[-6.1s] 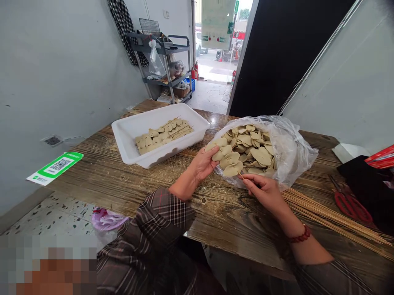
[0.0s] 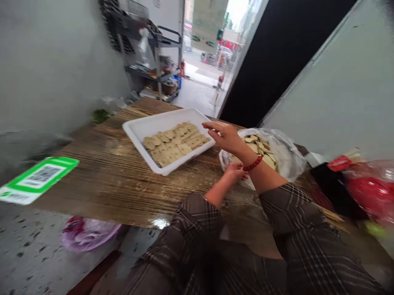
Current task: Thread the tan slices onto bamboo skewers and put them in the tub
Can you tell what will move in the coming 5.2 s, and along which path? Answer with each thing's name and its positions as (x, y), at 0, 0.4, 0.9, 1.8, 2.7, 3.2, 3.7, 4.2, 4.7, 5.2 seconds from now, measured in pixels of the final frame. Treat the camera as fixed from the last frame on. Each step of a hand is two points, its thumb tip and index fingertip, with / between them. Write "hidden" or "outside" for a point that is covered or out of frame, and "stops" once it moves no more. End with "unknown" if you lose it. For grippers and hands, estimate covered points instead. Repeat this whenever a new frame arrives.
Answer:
bamboo skewer: hidden hidden hidden hidden (311, 180) (298, 182) (288, 183) (283, 186) (285, 185) (268, 170)
tan oval slice: hidden hidden hidden hidden hidden hidden hidden hidden (263, 155) (256, 160)
left hand: (250, 164)/(250, 164) (250, 163)/(250, 162) (251, 163)/(249, 161) (249, 164)/(247, 164) (247, 162)/(246, 160) (242, 173)/(242, 172) (250, 179)/(246, 182) (267, 165)/(271, 157) (265, 159)/(265, 158) (265, 158)/(255, 158)
right hand: (210, 131)/(201, 126) (301, 172)/(294, 169) (300, 205)/(297, 203) (296, 205)/(294, 207) (309, 176)/(298, 174) unknown

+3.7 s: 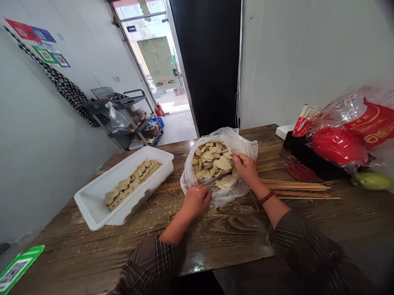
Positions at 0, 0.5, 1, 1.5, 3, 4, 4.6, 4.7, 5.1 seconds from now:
bamboo skewer: (246, 179) (245, 183) (244, 182) (214, 178) (209, 185) stops
tan oval slice: hidden hidden (216, 161) (198, 174) (197, 174) (200, 176) (201, 176) stops
left hand: (209, 192)/(208, 196) (223, 169)/(225, 160) (219, 164)/(220, 163) (200, 170)/(200, 170) (198, 177)/(198, 172) (199, 177)/(199, 173) (199, 177)/(198, 176) (200, 178)/(199, 176) (202, 177)/(202, 177)
right hand: (235, 157)/(230, 155) (234, 156)/(228, 156) (233, 156)/(227, 157) (215, 180)/(210, 178) (214, 189)/(208, 186) (215, 188)/(210, 187) stops

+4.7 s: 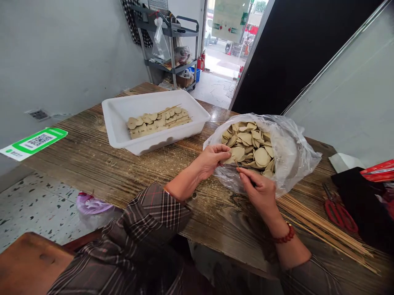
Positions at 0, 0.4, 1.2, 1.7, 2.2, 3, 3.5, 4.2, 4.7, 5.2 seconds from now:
bamboo skewer: (237, 167) (238, 167) (237, 167) (241, 170) (239, 166) (274, 169) (273, 168) (260, 164) (257, 164) (255, 164)
tan oval slice: (236, 154) (237, 155) (237, 155) (242, 160) (237, 156) (268, 154) (267, 154) (252, 155) (249, 157) (246, 158)
tan oval slice: hidden hidden hidden hidden hidden hidden (240, 147) (225, 153) (228, 159) (228, 160)
left hand: (234, 156)/(231, 153) (236, 156)/(234, 155) (232, 159)/(237, 148) (246, 162)/(241, 163) (243, 155)/(232, 164) (249, 156)/(247, 155) (237, 151)/(234, 154) (224, 150)/(221, 154) (226, 163)/(223, 164) (223, 165)/(223, 166)
right hand: (241, 175)/(236, 170) (242, 174)/(236, 170) (241, 173)/(235, 171) (243, 171)/(239, 175) (241, 171)/(234, 170) (276, 159)/(268, 159) (274, 160)/(266, 159) (262, 165)/(255, 165) (259, 167)/(252, 167) (256, 167)/(250, 168)

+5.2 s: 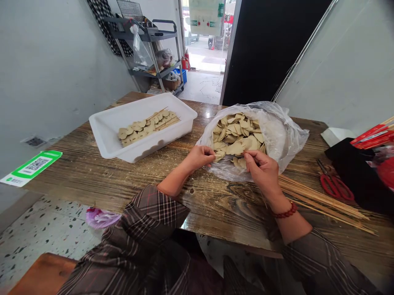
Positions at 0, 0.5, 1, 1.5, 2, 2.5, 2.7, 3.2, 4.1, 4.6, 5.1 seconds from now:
bamboo skewer: (244, 152) (244, 153) (240, 156) (228, 164) (227, 165) (227, 165) stops
tan oval slice: (236, 148) (235, 149) (231, 152) (224, 159) (223, 160) (224, 160) stops
tan oval slice: (220, 153) (219, 149) (212, 144) (207, 137) (208, 138) (210, 139) (210, 139) (211, 143) (215, 144) (215, 145) (219, 146)
left hand: (216, 159)/(216, 160) (217, 156)/(217, 157) (209, 142)/(207, 140) (206, 138)/(203, 135) (208, 140)/(201, 137) (210, 142)/(203, 140) (211, 143)/(204, 141) (211, 144)/(207, 140) (214, 143)/(209, 144) (214, 144)/(209, 144) (218, 144)/(215, 144)
right hand: (245, 155)/(241, 157) (244, 155)/(240, 157) (241, 158)/(237, 160) (231, 168)/(227, 169) (229, 169)/(225, 170) (229, 168)/(226, 169) (229, 167)/(226, 169) (230, 167)/(226, 168) (230, 168)/(226, 169) (229, 167)/(226, 169) (231, 164)/(227, 167)

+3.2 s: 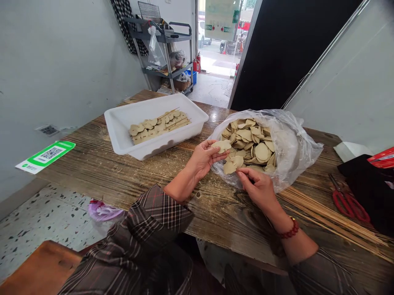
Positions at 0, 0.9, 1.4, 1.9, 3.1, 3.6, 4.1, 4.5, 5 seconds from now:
bamboo skewer: (237, 170) (237, 170) (237, 170) (239, 168) (233, 167) (235, 168) (238, 169) (260, 158) (254, 160)
tan oval slice: (233, 165) (233, 164) (233, 165) (235, 163) (225, 156) (227, 159) (233, 164) (253, 153) (247, 155)
tan oval slice: (222, 147) (226, 148) (225, 149) (230, 151) (221, 143) (224, 148) (231, 153) (252, 142) (245, 144)
left hand: (222, 148)/(218, 144) (225, 148)/(220, 148) (225, 148)/(220, 148) (230, 149)/(226, 149) (224, 145)/(224, 143) (228, 150)/(227, 150) (235, 155)/(234, 155) (227, 150)/(228, 148) (226, 161)/(229, 158)
right hand: (239, 174)/(235, 174) (239, 174)/(235, 174) (239, 173)/(234, 175) (241, 171)/(236, 172) (238, 174)/(233, 173) (239, 173)/(234, 173) (240, 172)/(236, 173) (261, 161)/(255, 162) (256, 162)/(250, 164)

